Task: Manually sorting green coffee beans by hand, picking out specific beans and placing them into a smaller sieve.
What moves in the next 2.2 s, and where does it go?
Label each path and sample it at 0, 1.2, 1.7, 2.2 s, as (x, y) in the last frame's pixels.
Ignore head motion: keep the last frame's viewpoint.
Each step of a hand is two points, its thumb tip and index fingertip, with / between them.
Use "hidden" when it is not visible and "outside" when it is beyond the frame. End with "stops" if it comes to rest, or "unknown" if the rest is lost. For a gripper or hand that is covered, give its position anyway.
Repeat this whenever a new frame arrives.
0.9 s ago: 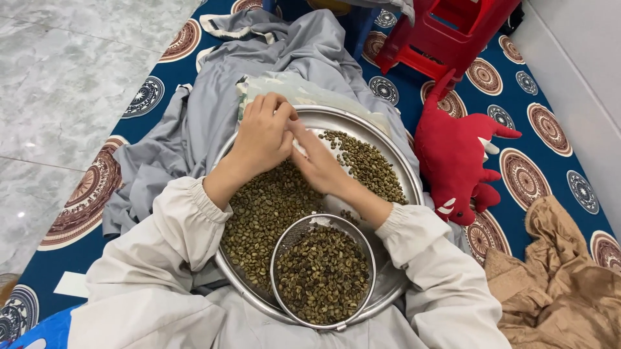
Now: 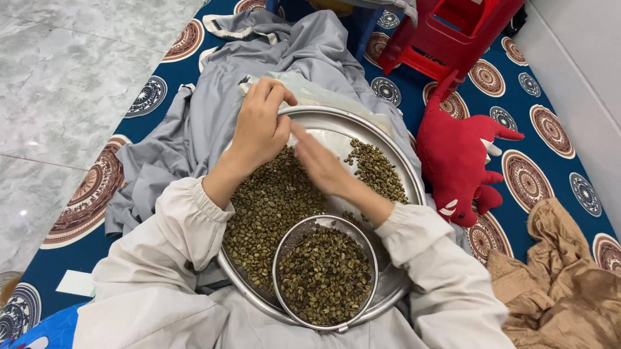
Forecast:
small pile of green coffee beans: (376, 172) (354, 181) (347, 169) (344, 174)
left hand: (278, 119)/(294, 105) (325, 123)/(328, 119) (309, 127)/(310, 123) (315, 135)/(316, 134)
right hand: (299, 142)/(289, 124) (319, 155)/(320, 132) (314, 163)/(316, 134) (334, 137)/(333, 137)

